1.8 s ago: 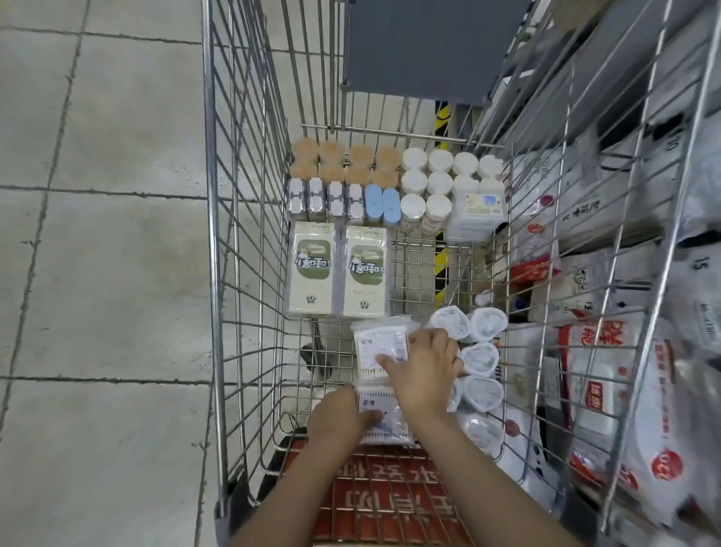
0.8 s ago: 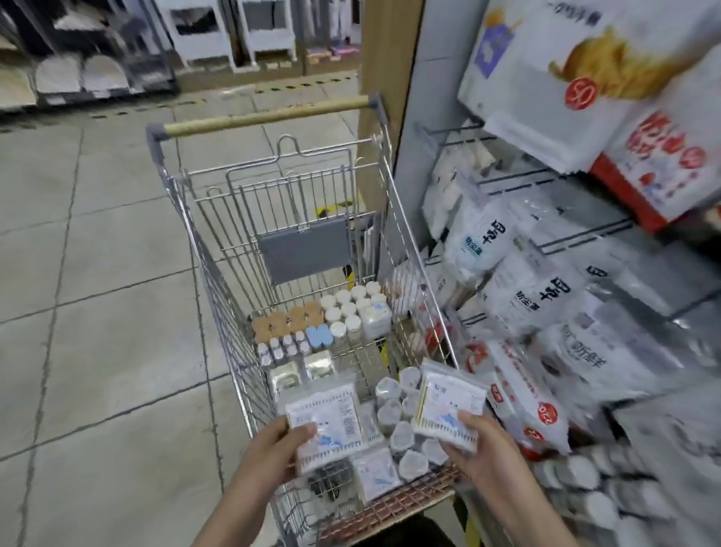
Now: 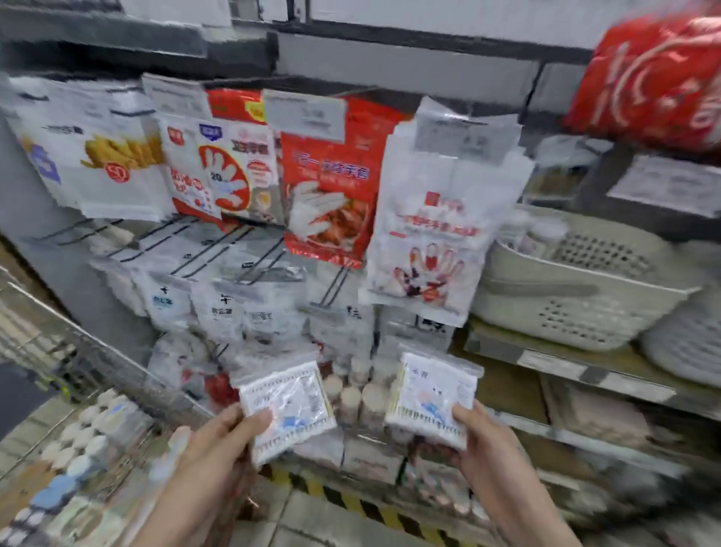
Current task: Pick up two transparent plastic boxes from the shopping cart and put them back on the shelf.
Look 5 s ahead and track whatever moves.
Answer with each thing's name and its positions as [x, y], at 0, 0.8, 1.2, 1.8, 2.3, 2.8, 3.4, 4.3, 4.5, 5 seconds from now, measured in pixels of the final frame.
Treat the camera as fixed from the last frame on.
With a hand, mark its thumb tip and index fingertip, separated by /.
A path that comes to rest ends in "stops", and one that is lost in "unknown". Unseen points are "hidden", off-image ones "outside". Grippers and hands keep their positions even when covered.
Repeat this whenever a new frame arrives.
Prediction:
clear pack of cotton swabs: [286, 406] [567, 353] [584, 237] [574, 254] [561, 268] hidden hidden hidden hidden hidden
clear pack of cotton swabs: [433, 395] outside outside [654, 247] [596, 250] [584, 261] [586, 265] [619, 265] [619, 265] hidden
left hand: [273, 421]/[279, 406] [558, 357]/[553, 352] [571, 235]/[577, 223] [555, 259]/[559, 236] [535, 261]/[536, 262] [539, 274]/[516, 275] [542, 262]/[524, 272] [556, 388]/[543, 362] [514, 530]/[491, 491] outside
right hand: [446, 412]/[434, 393] outside outside [668, 247]/[673, 245] [622, 251]/[617, 241] [604, 253]/[602, 253] [616, 257]/[609, 261] [633, 405]/[619, 374] [574, 488]/[543, 456] outside

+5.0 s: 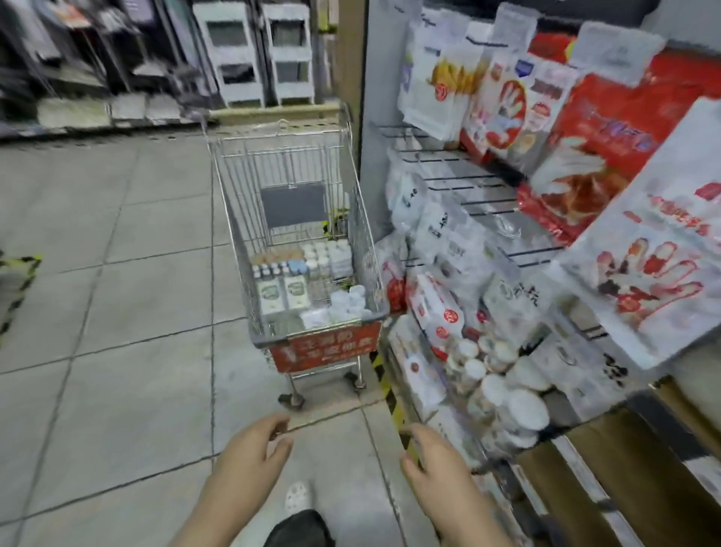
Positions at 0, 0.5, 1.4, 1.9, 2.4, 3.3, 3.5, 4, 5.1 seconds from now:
clear pack of cotton swabs: hidden [316, 331] [316, 331] [319, 332] [315, 336] [281, 282] [251, 260] [215, 242] [623, 525]
clear pack of cotton swabs: [315, 318] [315, 318] [315, 318] [310, 320] [311, 322] [314, 277] [308, 267] [303, 247] outside
left hand: [291, 435]/[294, 415] [223, 333]/[228, 326] [302, 316]/[304, 317] [318, 334]/[309, 334] [313, 340]/[306, 341] [274, 286]/[274, 284] [246, 266]/[244, 265] [207, 244]/[208, 246] [618, 529]/[587, 506]
right hand: [398, 443]/[392, 418] [306, 329]/[305, 319] [320, 297]/[323, 298] [312, 317]/[313, 306] [319, 315]/[314, 307] [315, 275]/[318, 269] [314, 264]/[316, 260] [307, 243]/[306, 252] outside

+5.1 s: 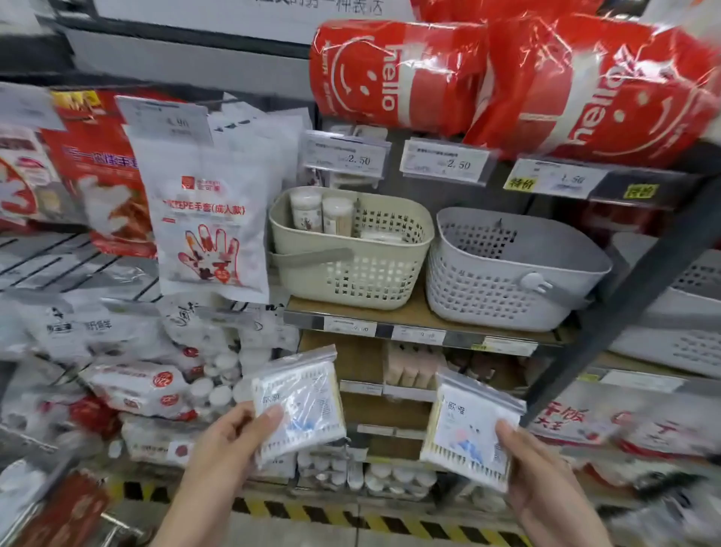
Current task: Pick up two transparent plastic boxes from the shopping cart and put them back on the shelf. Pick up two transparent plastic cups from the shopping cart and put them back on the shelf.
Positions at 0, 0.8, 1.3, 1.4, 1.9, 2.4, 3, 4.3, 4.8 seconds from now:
clear pack of cotton swabs: [297, 406] [321, 203] [332, 228] [330, 231] [330, 241] [330, 242] [331, 246] hidden hidden
clear pack of cotton swabs: [472, 430] [412, 222] [379, 218] [375, 227] [375, 236] [371, 241] [370, 240] hidden hidden
left hand: [288, 415]/[284, 417] [312, 194]/[305, 200] [323, 221]/[316, 219] [322, 225]/[312, 222] [323, 237]/[307, 230] [308, 237]/[303, 227] [302, 235]/[303, 230] outside outside
right hand: [488, 435]/[470, 424] [429, 227]/[429, 225] [392, 211]/[393, 207] [385, 222]/[390, 217] [387, 231]/[397, 233] [395, 248]/[399, 242] [383, 251]/[395, 244] [252, 521]/[232, 512] outside

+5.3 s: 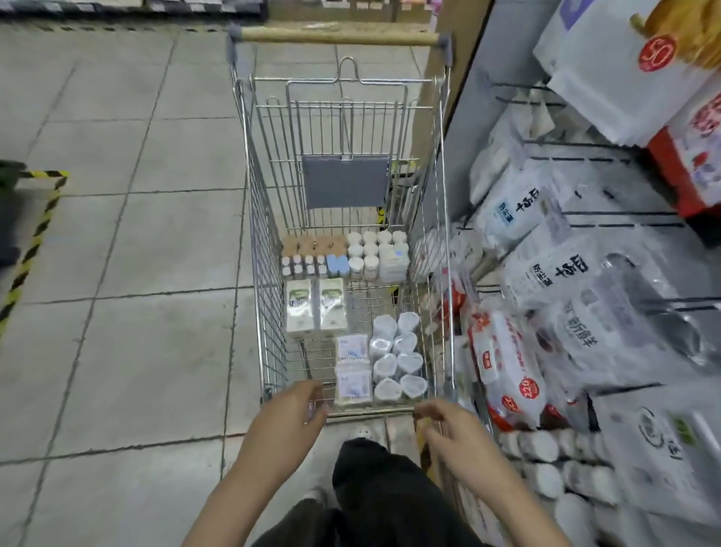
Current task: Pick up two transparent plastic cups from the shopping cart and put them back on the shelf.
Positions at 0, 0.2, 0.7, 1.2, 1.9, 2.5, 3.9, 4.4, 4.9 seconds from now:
clear pack of cotton swabs: [353, 385] [353, 385] [353, 385] [354, 388] [345, 382] [315, 323] outside hidden hidden
clear pack of cotton swabs: [351, 348] [351, 348] [351, 348] [347, 349] [345, 343] [388, 311] hidden hidden hidden
left hand: [328, 399]/[327, 379] [341, 357]/[339, 351] [342, 376]/[342, 377] [353, 385]/[341, 385] [344, 386]/[337, 382] [311, 326]/[307, 323] unknown
right hand: [420, 424]/[410, 408] [404, 362]/[400, 353] [365, 350]/[369, 345] [350, 352]/[356, 330] [360, 346]/[351, 336] [392, 318]/[404, 313] unknown

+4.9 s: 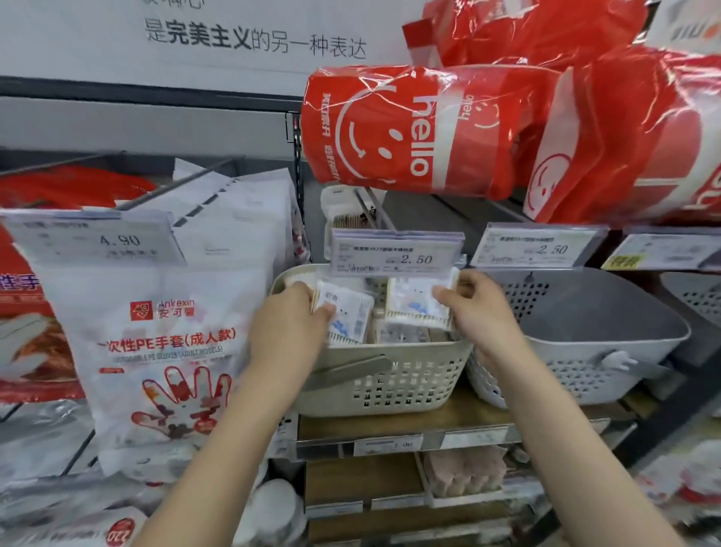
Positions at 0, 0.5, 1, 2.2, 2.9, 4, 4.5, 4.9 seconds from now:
clear pack of cotton swabs: [341, 312] [342, 331] [342, 337] hidden hidden hidden hidden hidden
clear pack of cotton swabs: [420, 299] [399, 325] [394, 333] hidden hidden hidden hidden hidden
left hand: [330, 299]/[313, 312] [321, 320]/[303, 310] [303, 318]/[302, 310] outside unknown
right hand: [434, 285]/[438, 279] [415, 322]/[423, 311] [409, 325]/[424, 326] outside outside outside outside outside

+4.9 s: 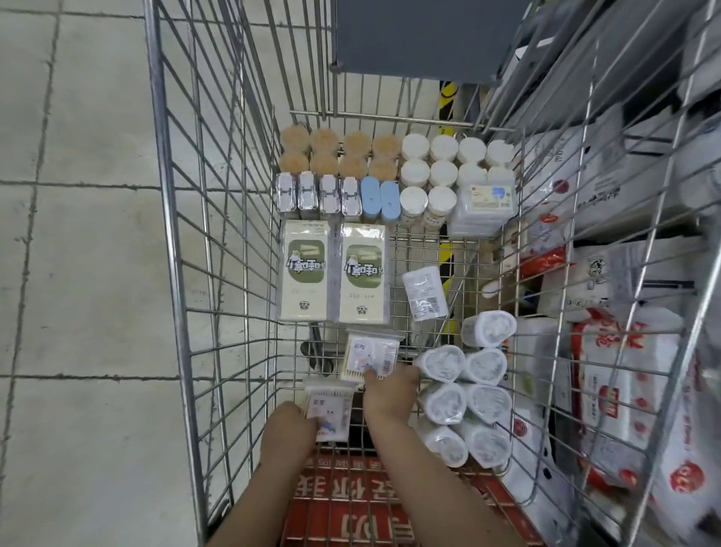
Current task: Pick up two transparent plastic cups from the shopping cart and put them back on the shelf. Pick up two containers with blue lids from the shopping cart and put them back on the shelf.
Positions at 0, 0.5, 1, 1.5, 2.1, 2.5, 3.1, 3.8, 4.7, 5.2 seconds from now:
clear pack of cotton swabs: [328, 411] [328, 415] outside hidden hidden hidden hidden hidden hidden hidden
clear pack of cotton swabs: [371, 354] [372, 366] [465, 493] outside hidden hidden hidden hidden hidden hidden
left hand: [318, 418]/[308, 423] [314, 414]/[308, 422] outside unknown
right hand: [370, 369]/[407, 368] [373, 385]/[389, 382] [446, 535]/[454, 526] unknown

